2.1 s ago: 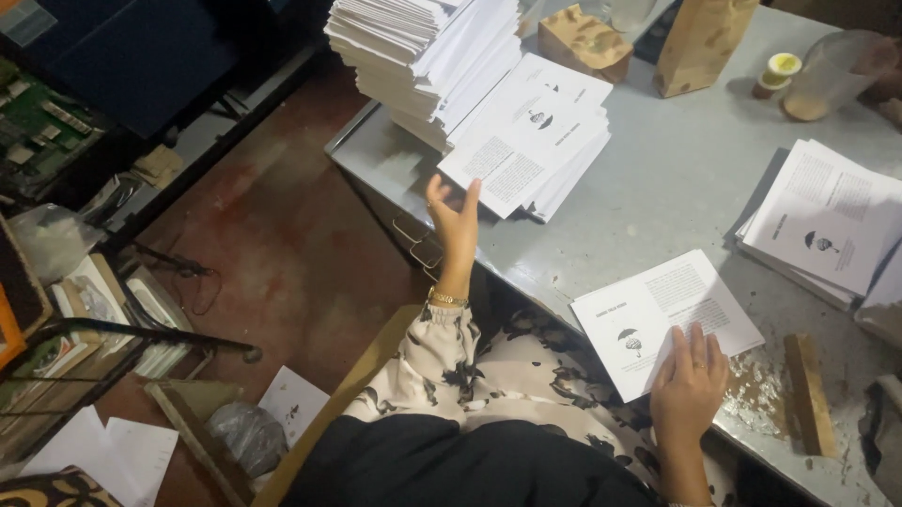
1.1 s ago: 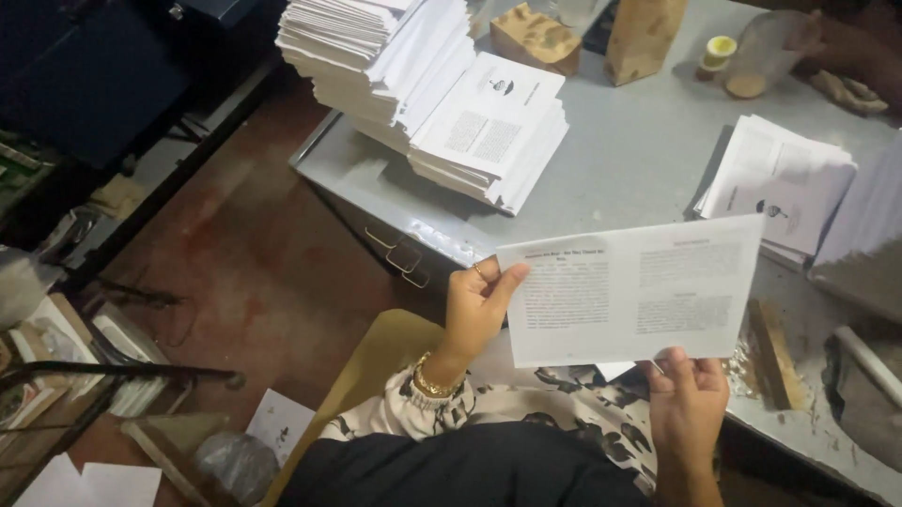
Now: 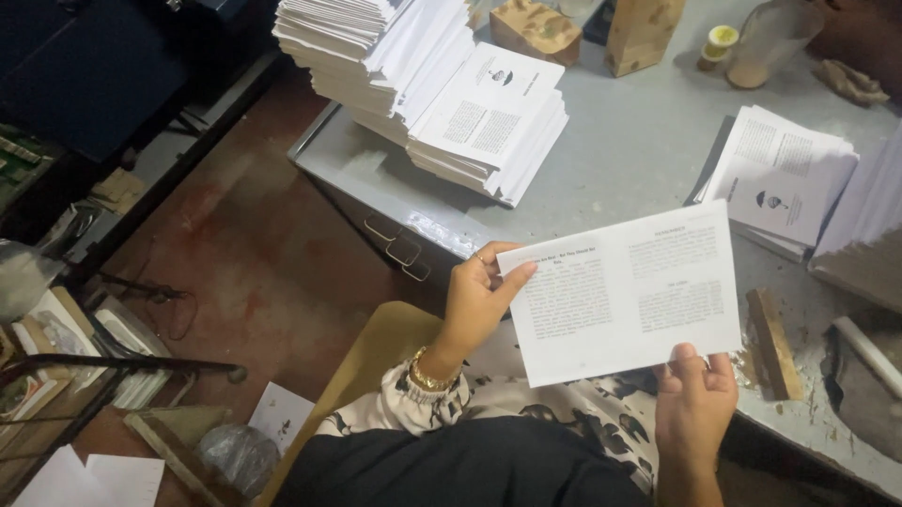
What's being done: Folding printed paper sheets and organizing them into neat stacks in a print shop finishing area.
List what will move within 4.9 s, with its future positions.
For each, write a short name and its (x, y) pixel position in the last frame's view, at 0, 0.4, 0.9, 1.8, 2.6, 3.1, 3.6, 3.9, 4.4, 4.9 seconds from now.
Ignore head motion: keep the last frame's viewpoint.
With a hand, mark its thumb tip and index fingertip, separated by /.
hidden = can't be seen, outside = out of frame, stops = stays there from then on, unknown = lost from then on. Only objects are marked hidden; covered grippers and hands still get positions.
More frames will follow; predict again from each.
folded printed sheet: (623, 292) (605, 315) (677, 305) (659, 390) (656, 303) (713, 340) (669, 322) (659, 349) (677, 318) (745, 141)
thin bundle of folded printed sheets: (637, 290) (637, 290) (637, 290) (637, 290) (637, 290) (637, 290) (661, 309) (652, 341) (675, 318) (740, 142)
left hand: (532, 268)/(528, 255) (529, 316)/(523, 301) (554, 296)/(555, 278) (593, 365)/(608, 325) (595, 322)/(597, 277) (655, 361)/(674, 362) (610, 328)/(615, 277) (608, 352)/(602, 292) (614, 309)/(618, 289) (688, 173)/(676, 168)
right hand: (678, 347)/(693, 320) (600, 352)/(627, 333) (643, 367)/(652, 363) (750, 401)/(748, 381) (642, 340)/(708, 318) (657, 360)/(735, 365) (670, 370)/(691, 371) (665, 396)/(668, 382) (692, 361)/(712, 340) (714, 350)/(739, 335)

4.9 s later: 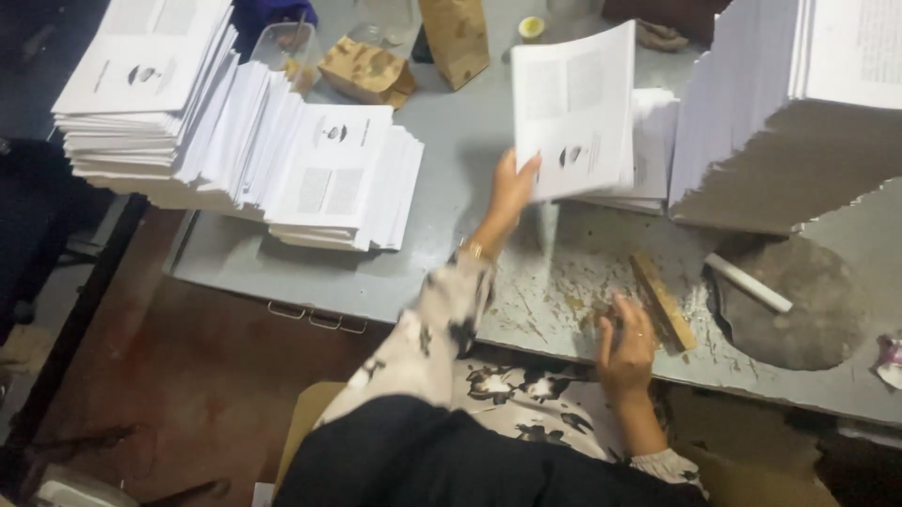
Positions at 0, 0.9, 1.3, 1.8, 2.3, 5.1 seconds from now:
short stack of folded printed sheets: (641, 155) (621, 146) (532, 219) (525, 274) (534, 301) hidden
left hand: (538, 158)/(529, 154) (599, 156)/(574, 158) (516, 232)/(490, 226) (485, 305)/(469, 278) (502, 310)/(479, 268) (521, 286)/(529, 284)
right hand: (605, 319)/(619, 298) (608, 323)/(607, 308) (605, 319)/(606, 303) (551, 313)/(593, 268) (534, 323)/(573, 271) unknown

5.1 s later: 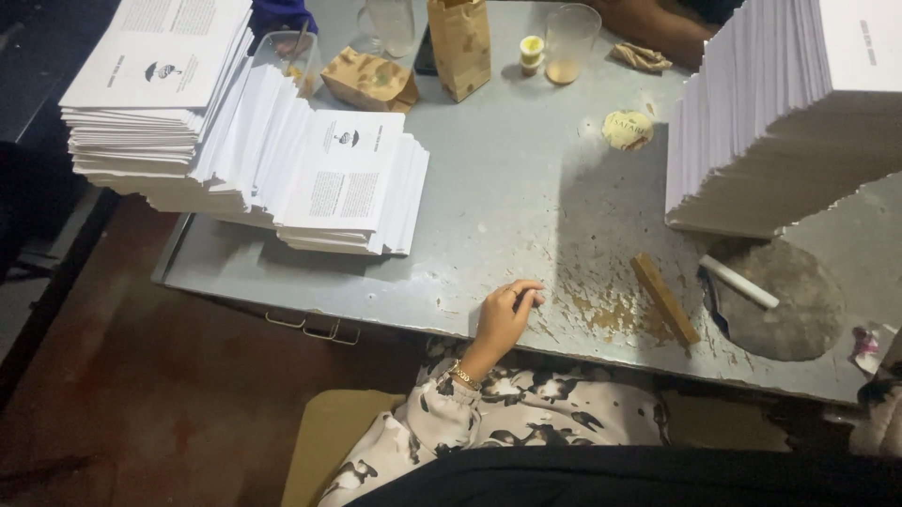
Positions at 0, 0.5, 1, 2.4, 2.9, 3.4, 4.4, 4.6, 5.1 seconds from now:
folded printed sheet: hidden hidden hidden (336, 176) (336, 176) (336, 176) (344, 178) (395, 194) (528, 267)
left hand: (533, 292)/(541, 291) (533, 291)/(541, 291) (530, 290)/(538, 289) (343, 211)/(274, 197) (347, 212)/(307, 189) (375, 216)/(362, 211) (361, 209)/(351, 214) (407, 242)/(398, 228) (545, 335)/(526, 314)

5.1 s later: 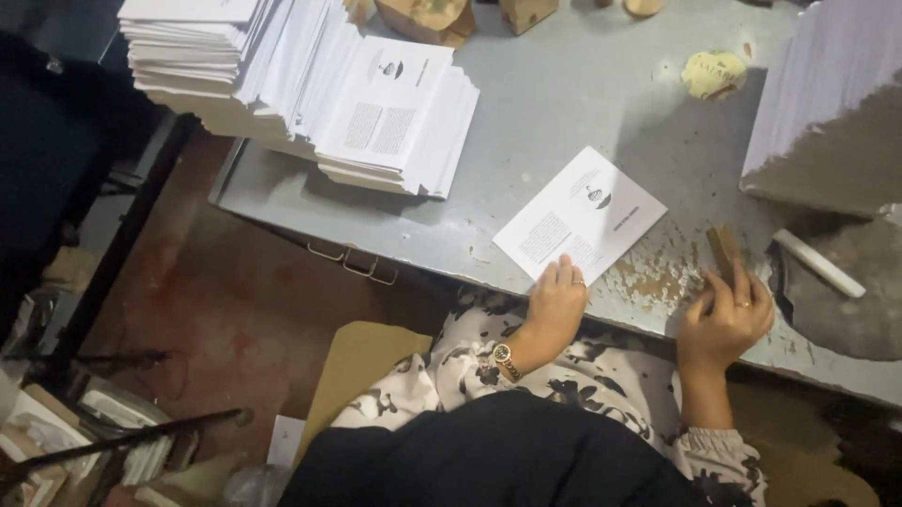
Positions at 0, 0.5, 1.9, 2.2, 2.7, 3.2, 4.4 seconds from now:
tall stack of folded printed sheets: (832, 120) (832, 120) outside outside outside outside outside
folded printed sheet: (581, 218) (587, 217) (608, 190) (608, 190) (608, 190) (608, 190) (607, 224)
wooden block: (729, 261) (729, 261) (729, 261) (729, 261) (729, 261) (729, 261) (753, 279)
white tube: (819, 263) (819, 263) (819, 263) (819, 263) (819, 263) (819, 263) (803, 237)
left hand: (590, 292)/(572, 269) (606, 275)/(585, 258) (816, 84)/(818, 103) (787, 81)/(800, 98) outside outside (603, 228)/(590, 196)
right hand: (719, 294)/(709, 273) (719, 286)/(721, 270) outside outside outside outside (783, 248)/(822, 230)

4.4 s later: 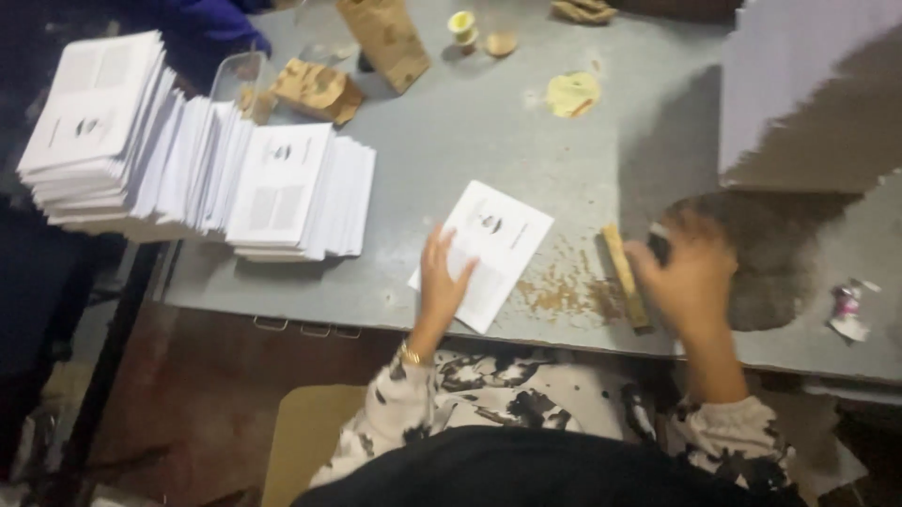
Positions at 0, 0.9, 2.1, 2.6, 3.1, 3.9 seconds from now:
folded printed sheet: (482, 253) (467, 252) (463, 261) (461, 252) (459, 250) (510, 264)
wooden block: (624, 277) (741, 229) (743, 279) stops
white tube: (660, 230) (748, 213) (749, 247) stops
left hand: (480, 258)/(462, 231) (472, 279)/(449, 249) (460, 285)/(459, 285) (477, 307)/(472, 290) (453, 284)/(456, 272) (439, 317)/(453, 290)
right hand: (632, 246)/(669, 221) (726, 265)/(731, 241) (535, 292)/(529, 274) (521, 304)/(511, 290) (585, 262)/(588, 230) (556, 291)/(560, 258)

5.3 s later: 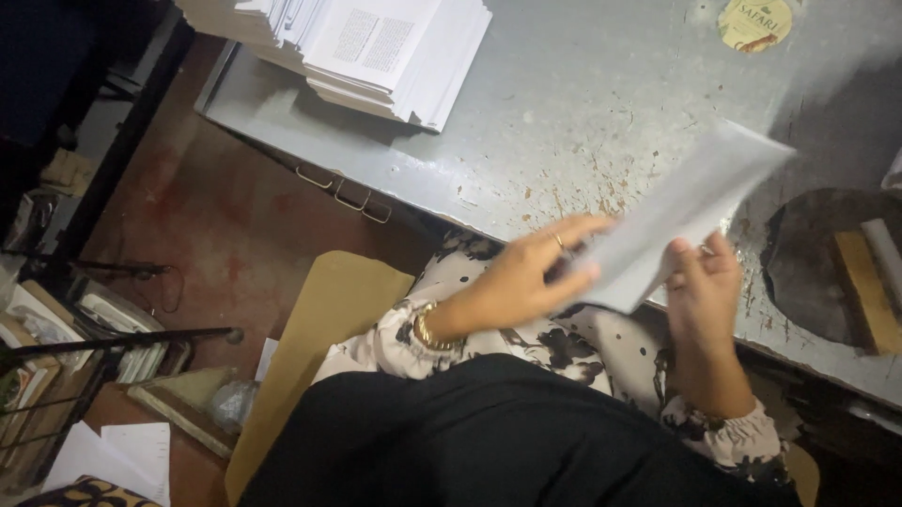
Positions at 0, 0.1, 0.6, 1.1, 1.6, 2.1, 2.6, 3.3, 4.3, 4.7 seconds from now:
folded printed sheet: (669, 218) (685, 196) (650, 220) (656, 240) (794, 84) (822, 104) stops
folded printed sheet: (369, 34) (369, 34) (369, 34) (369, 34) (369, 34) (369, 34) (376, 24) (592, 202) (636, 208) (715, 214)
left hand: (594, 268)/(620, 228) (584, 221)/(593, 189) (576, 203)/(587, 188) (594, 235)/(607, 206) (722, 86)/(724, 52) (747, 94)/(737, 68) (425, 63)/(394, 45) (527, 244)/(561, 227) (569, 247)/(546, 202) (602, 245)/(585, 218)
right hand: (677, 243)/(687, 210) (699, 234)/(701, 233) (679, 236)/(684, 231) (694, 232)/(695, 240) (833, 222)/(859, 200) (833, 212)/(840, 191) (798, 210)/(787, 195) (697, 220)/(709, 198) (707, 241)/(728, 255) (850, 259)/outside

